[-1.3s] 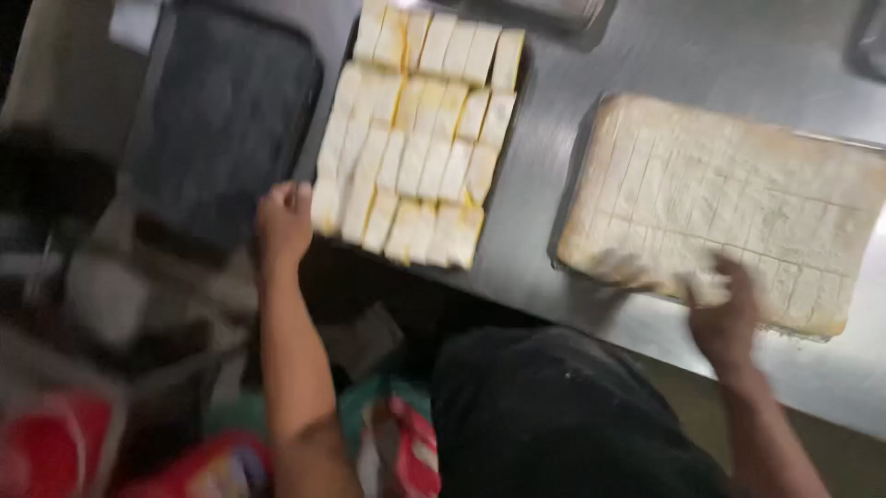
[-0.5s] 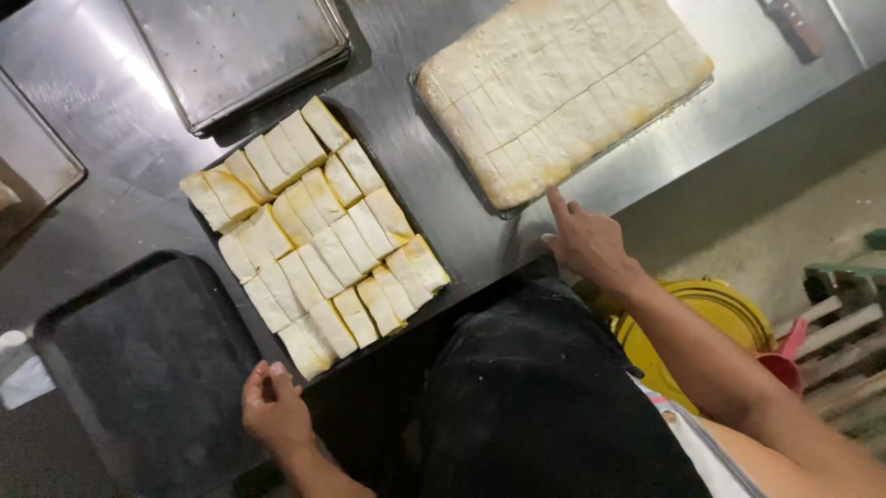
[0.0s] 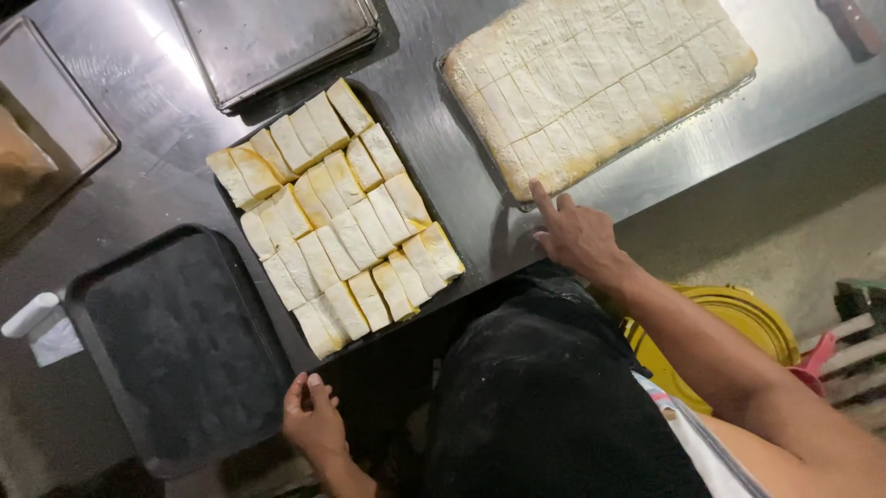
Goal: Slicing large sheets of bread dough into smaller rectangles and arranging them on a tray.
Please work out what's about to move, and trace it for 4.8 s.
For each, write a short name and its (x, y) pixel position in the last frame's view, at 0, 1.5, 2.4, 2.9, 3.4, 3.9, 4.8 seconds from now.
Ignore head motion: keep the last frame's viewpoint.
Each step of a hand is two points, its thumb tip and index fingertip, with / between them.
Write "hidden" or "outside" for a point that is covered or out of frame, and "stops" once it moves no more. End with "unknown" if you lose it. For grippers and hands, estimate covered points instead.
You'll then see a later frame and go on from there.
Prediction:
left hand: (312, 374)/(305, 376) (410, 400)/(412, 414) (421, 401)/(425, 415) (423, 408)/(421, 417) (440, 411)/(447, 426) (443, 395)/(453, 408) (458, 380)/(464, 395)
right hand: (536, 239)/(535, 182) (543, 235)/(551, 176) (727, 86)/(766, 65) (701, 13)/outside outside outside outside

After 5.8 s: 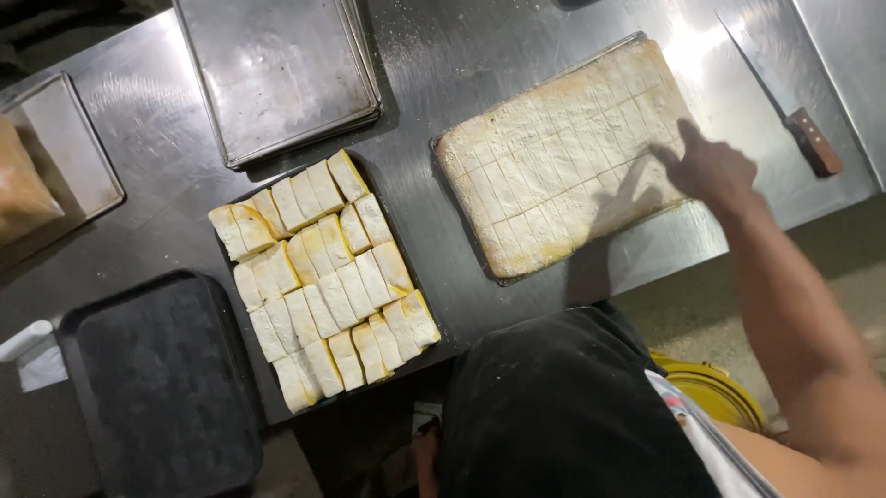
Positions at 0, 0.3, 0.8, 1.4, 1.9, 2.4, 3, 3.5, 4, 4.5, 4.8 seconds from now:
baking pan with scored bread sheet: (568, 159) (568, 159) (568, 159) (568, 159) (568, 159) (568, 159) (568, 159) (543, 158) (545, 158) (552, 163) (538, 149)
left hand: (432, 421)/(431, 428) (406, 426)/(405, 435) (334, 459)/(330, 456) (224, 389)/(217, 378) (240, 317)/(258, 329) (258, 334)/(242, 332) (421, 282)/(414, 280) (441, 243)/(423, 249) (451, 236)/(454, 265) (461, 249)/(464, 270) (472, 267)/(449, 254)
right hand: (653, 148)/(684, 121) (588, 217)/(615, 183) (363, 279)/(354, 245) (388, 316)/(391, 294) (403, 300)/(412, 267) (440, 297)/(446, 263) (662, 187)/(671, 170) (660, 123)/(678, 112) (651, 109)/(662, 127) (655, 114)/(681, 104) (624, 145)/(651, 114)

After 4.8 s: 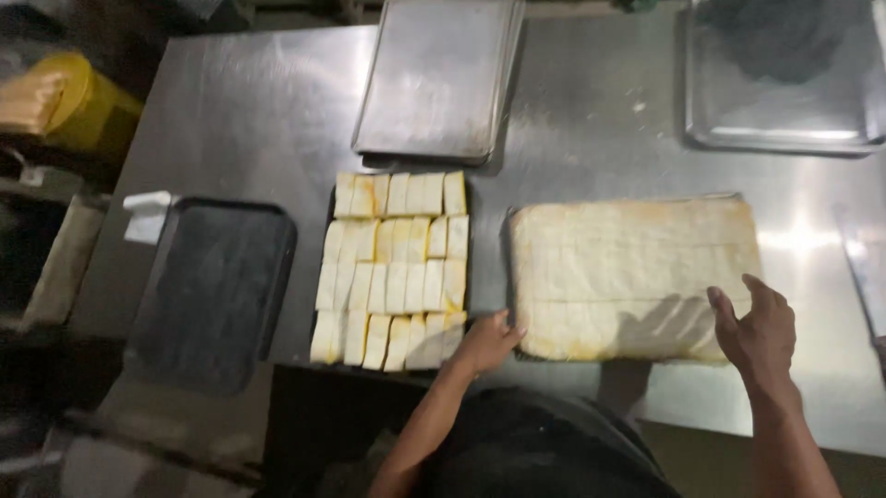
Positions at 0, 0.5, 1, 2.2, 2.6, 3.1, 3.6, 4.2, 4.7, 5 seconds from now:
left hand: (523, 331)/(506, 311) (460, 237)/(430, 217) (463, 237)/(437, 225) (337, 277)/(324, 274) (344, 276)/(342, 296) (341, 274)/(344, 292) (333, 294)/(336, 306) (430, 267)/(415, 256) (508, 260)/(491, 242) (681, 195)/(674, 199)
right hand: (710, 294)/(746, 280) (610, 301)/(642, 274) (611, 304)/(643, 280) (516, 311)/(532, 280) (489, 298)/(513, 273) (484, 292)/(502, 277) (476, 309)/(497, 291) (445, 321)/(457, 285) (536, 317)/(552, 284) (633, 248)/(630, 234)

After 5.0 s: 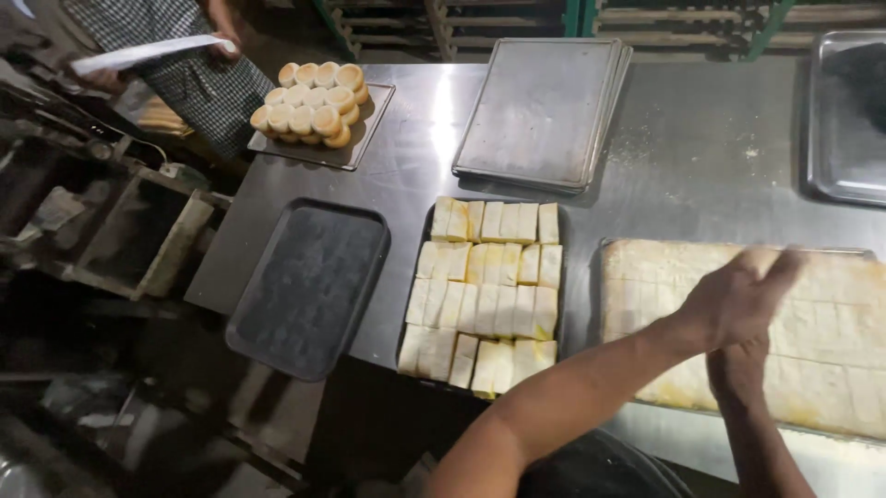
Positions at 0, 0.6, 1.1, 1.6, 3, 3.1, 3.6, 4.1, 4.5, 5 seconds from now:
left hand: (804, 266)/(788, 267) (597, 286)/(589, 265) (597, 280)/(592, 269) (597, 284)/(595, 263) (611, 281)/(606, 262) (609, 277)/(606, 260) (594, 282)/(595, 267) (597, 277)/(594, 266) (591, 273)/(585, 270) (582, 265)/(574, 255)
right hand: (730, 313)/(726, 296) (707, 261)/(707, 248) (616, 287)/(618, 271) (618, 289)/(614, 262) (633, 286)/(620, 261) (632, 283)/(614, 263) (621, 284)/(615, 265) (633, 284)/(631, 264) (633, 289)/(635, 269) (637, 292)/(642, 269)

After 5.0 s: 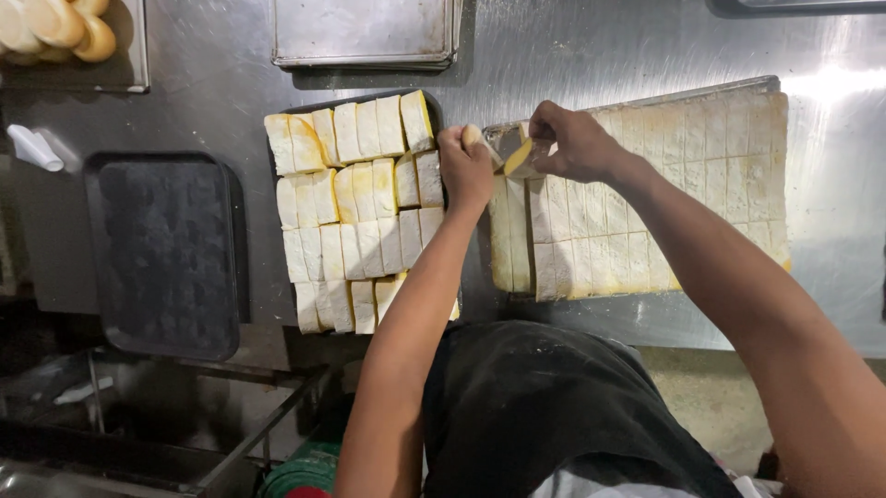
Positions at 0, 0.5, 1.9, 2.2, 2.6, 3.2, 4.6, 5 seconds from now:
corner bread slice: (480, 147) (497, 154) (496, 160) (505, 145) stops
rectangular bread slice: (523, 159) (530, 145) (611, 147) stops
rectangular bread slice: hidden hidden (509, 289) (509, 289) (503, 269) (537, 251) (642, 233) (633, 235)
rectangular bread slice: hidden hidden (527, 288) (527, 288) (519, 267) (553, 256) (666, 236) (681, 240)
joined pair of bread slices: hidden hidden (513, 230) (512, 229) (506, 217) (554, 191) (689, 196) (689, 196)
left hand: (473, 141)/(461, 130) (495, 149)/(486, 130) (495, 153)/(487, 143) (487, 188)/(471, 176) (532, 298)/(490, 271) (547, 284)/(519, 238) (636, 236)/(618, 203) (631, 229)/(626, 208)
right hand: (536, 165)/(537, 132) (544, 130)/(551, 116) (521, 231)/(510, 213) (522, 227)/(521, 205) (507, 214)/(507, 193) (563, 207)/(566, 168) (661, 232)/(662, 199) (679, 231)/(667, 202)

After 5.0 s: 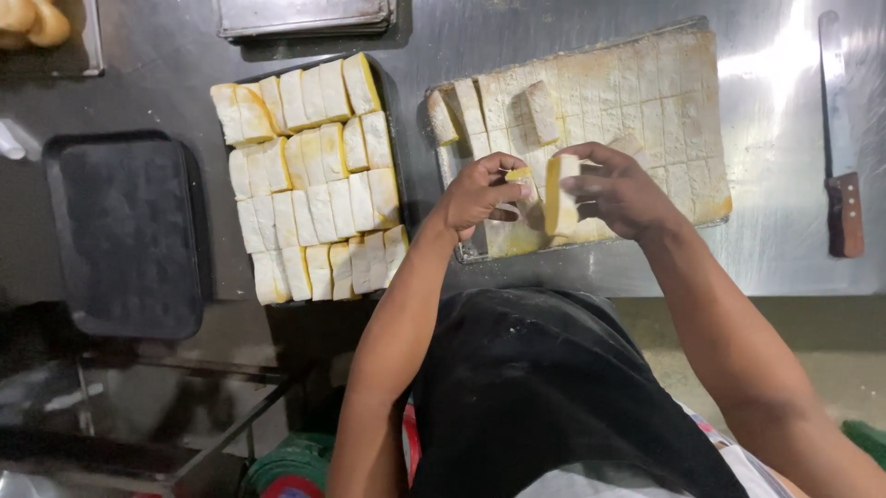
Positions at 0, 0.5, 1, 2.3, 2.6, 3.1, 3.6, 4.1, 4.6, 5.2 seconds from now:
corner bread slice: (442, 118) (442, 118) (442, 118) (442, 118) (422, 114) (398, 115) (265, 87) (241, 91) stops
rectangular bread slice: (539, 113) (539, 113) (539, 113) (539, 113) (515, 99) (481, 89) (275, 80) (269, 87) stops
rectangular bread slice: (523, 194) (386, 188) (230, 121) (213, 105) stops
rectangular bread slice: (562, 194) (463, 169) (238, 119) (233, 99) stops
joined pair of bread slices: (623, 148) (623, 148) (623, 148) (623, 148) (623, 148) (623, 148) (623, 148) (623, 148) (623, 148) (577, 157)
left hand: (526, 190)/(526, 171) (375, 179)/(373, 158) (223, 114)/(214, 96) (271, 135)/(227, 61) (407, 149)/(386, 75) (391, 137)/(371, 71) (253, 111)/(251, 67) (266, 133)/(242, 54) (461, 171)/(477, 103) (553, 197)/(604, 106)
right hand: (565, 186)/(557, 161) (468, 158)/(476, 136) (234, 111)/(251, 91) (393, 116)/(409, 92) (503, 124)/(538, 76) (477, 111)/(501, 63) (279, 102)/(283, 64) (330, 109)/(349, 78) (568, 202)/(636, 134) (545, 195)/(628, 111)

